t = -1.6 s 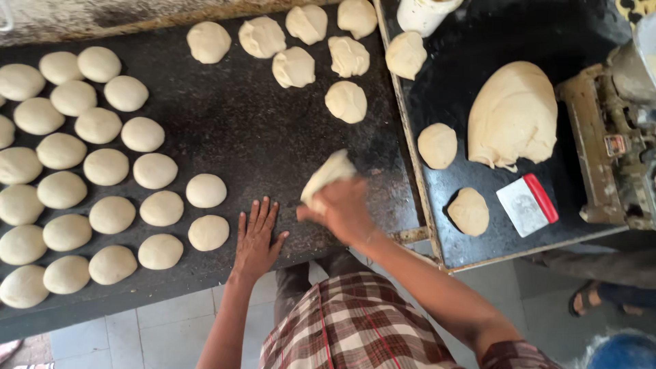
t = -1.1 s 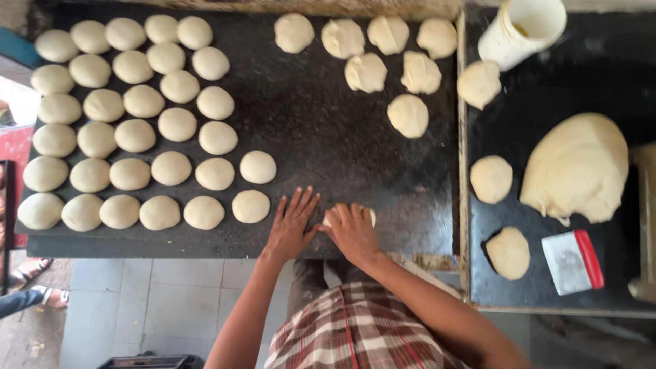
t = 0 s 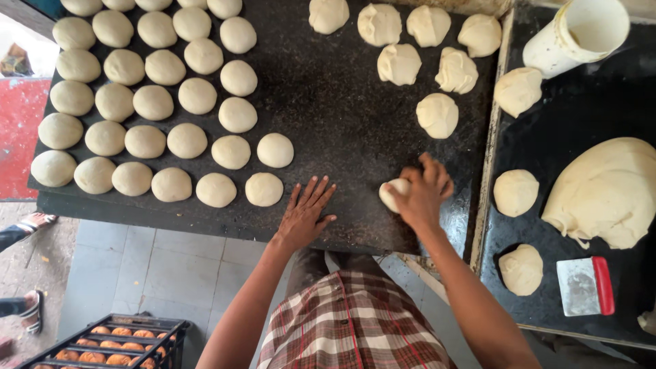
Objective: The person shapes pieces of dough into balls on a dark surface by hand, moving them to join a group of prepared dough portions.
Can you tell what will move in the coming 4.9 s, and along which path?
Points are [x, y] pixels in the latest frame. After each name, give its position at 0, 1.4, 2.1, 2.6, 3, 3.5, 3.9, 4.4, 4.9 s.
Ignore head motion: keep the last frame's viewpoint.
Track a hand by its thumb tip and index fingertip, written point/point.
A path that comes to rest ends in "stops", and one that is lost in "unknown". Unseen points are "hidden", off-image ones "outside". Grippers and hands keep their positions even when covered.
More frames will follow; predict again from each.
dough piece: [395, 194] [348, 177] [256, 111] stops
left hand: [335, 220]/[333, 187] [271, 207]/[274, 186] [272, 122]/[265, 88] [209, 208]/[177, 189] [105, 218]/[65, 214] [6, 195]/outside [3, 193]/outside [10, 183]/outside [13, 194]/outside
right hand: [384, 192]/[404, 181] [324, 182]/[349, 157] outside outside [293, 22]/[304, 24] [2, 134]/[12, 106] unknown

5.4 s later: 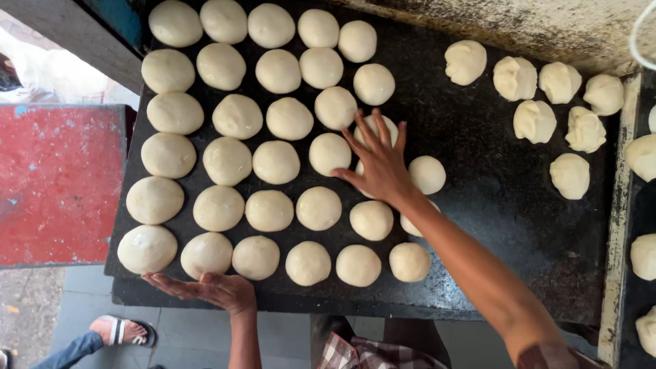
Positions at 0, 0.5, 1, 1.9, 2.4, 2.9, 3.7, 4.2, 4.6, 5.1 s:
dough piece: [570, 175] [570, 175] [570, 175] [570, 175] [570, 175] [570, 175] [538, 213] [530, 232] [529, 247] [529, 232]
left hand: [207, 282]/[156, 279] [218, 275]/[168, 272] [211, 282]/[154, 285] unknown
right hand: [334, 173]/[343, 127] [244, 37]/outside [118, 219]/[86, 191] [395, 246]/[395, 218] outside outside [561, 212]/[563, 202] [554, 245]/[560, 238] [559, 247]/[559, 240] [560, 240]/[564, 220]

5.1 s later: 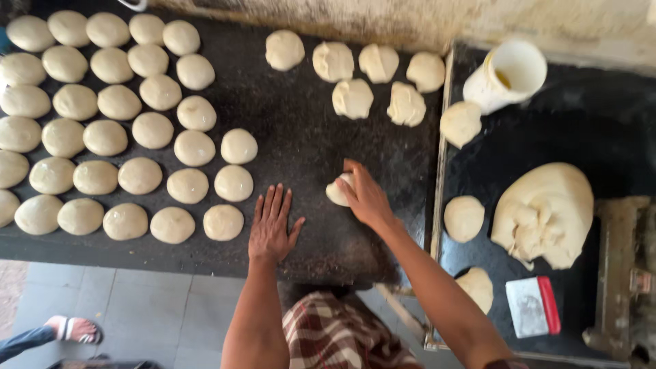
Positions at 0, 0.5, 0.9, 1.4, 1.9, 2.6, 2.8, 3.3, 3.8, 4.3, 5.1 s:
dough piece: [341, 190] [373, 203] [331, 157] [332, 188] [328, 189] [243, 113] stops
dough piece: [284, 49] [284, 49] [284, 49] [284, 49] [284, 49] [271, 57] [324, 162] [368, 140] [330, 175] [359, 195] [371, 205]
right hand: [337, 187]/[348, 172] [368, 196]/[388, 182] [315, 137]/[325, 134] [325, 183]/[333, 172] [309, 193]/[322, 171] [271, 65]/[278, 46] [311, 187]/[314, 164] [340, 155]/[345, 149] [315, 180]/[329, 159] [328, 209]/[346, 198] [364, 205]/[375, 189]

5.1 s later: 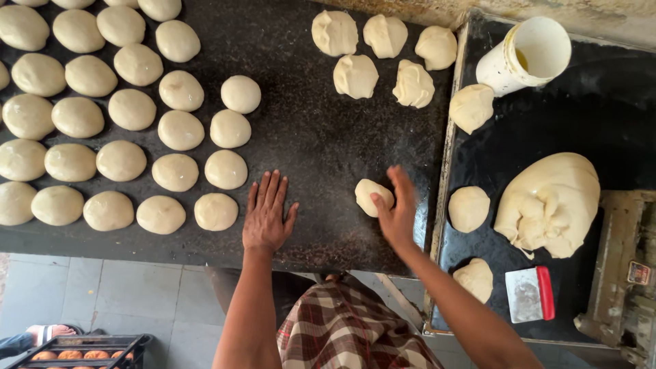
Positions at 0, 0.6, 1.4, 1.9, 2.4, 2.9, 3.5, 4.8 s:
dough piece: [373, 197] [348, 193] [329, 173] [220, 55] stops
dough piece: [334, 33] [334, 33] [334, 33] [334, 33] [315, 174] [371, 114] [336, 185] [314, 179]
right hand: [366, 197]/[378, 180] [346, 193]/[353, 179] [318, 181]/[326, 154] [284, 5]/outside [312, 205]/[310, 192] [351, 133]/[355, 125] [312, 191]/[324, 182] [298, 173]/[307, 159]

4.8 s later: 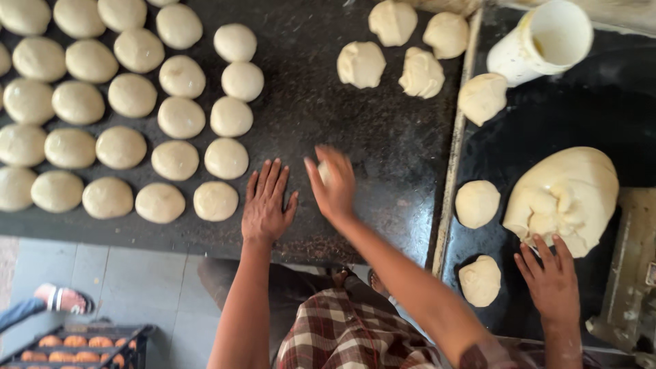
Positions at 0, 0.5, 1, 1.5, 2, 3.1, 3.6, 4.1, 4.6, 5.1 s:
dough piece: [326, 171] [357, 192] [347, 194] [235, 0] outside stops
dough piece: [361, 65] [361, 65] [361, 65] [361, 65] [361, 65] [361, 65] [361, 65] [361, 65] [361, 65] [369, 149]
left hand: [296, 194]/[285, 166] [296, 193]/[285, 166] [294, 197]/[283, 170] [292, 198]/[281, 170] [288, 194]/[276, 166] [298, 196]/[285, 170] [298, 199]/[285, 172] [294, 195]/[284, 174] [306, 194]/[296, 169] [310, 188]/[301, 164]
right hand: [311, 164]/[319, 151] [357, 197]/[361, 182] [340, 200]/[348, 179] [222, 23]/outside [169, 49]/[173, 33] outside [178, 92]/[180, 62] [48, 117]/[32, 83] [304, 78]/[311, 66] [356, 182]/[365, 165]

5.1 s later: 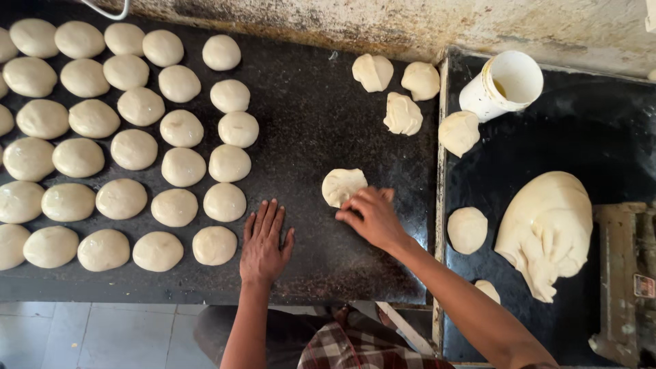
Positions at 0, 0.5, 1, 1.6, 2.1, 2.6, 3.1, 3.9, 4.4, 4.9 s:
dough piece: [343, 188] [394, 174] [341, 232] [353, 249] [339, 247] [341, 202] [385, 248] [359, 248] [355, 251] [279, 248]
left hand: [291, 229]/[281, 206] [293, 233]/[284, 210] [292, 231]/[283, 208] [291, 235]/[281, 213] [289, 236]/[278, 212] [298, 232]/[286, 209] [297, 240]/[285, 217] [298, 240]/[287, 217] [280, 259]/[273, 244] [323, 293]/[328, 277]
right hand: [334, 219]/[341, 203] [357, 200]/[376, 185] [329, 245]/[328, 232] [348, 245]/[354, 227] [335, 233]/[337, 224] [339, 196]/[341, 180] [373, 252]/[387, 232] [353, 248]/[358, 229] [354, 262]/[356, 237] [288, 259]/[276, 227]

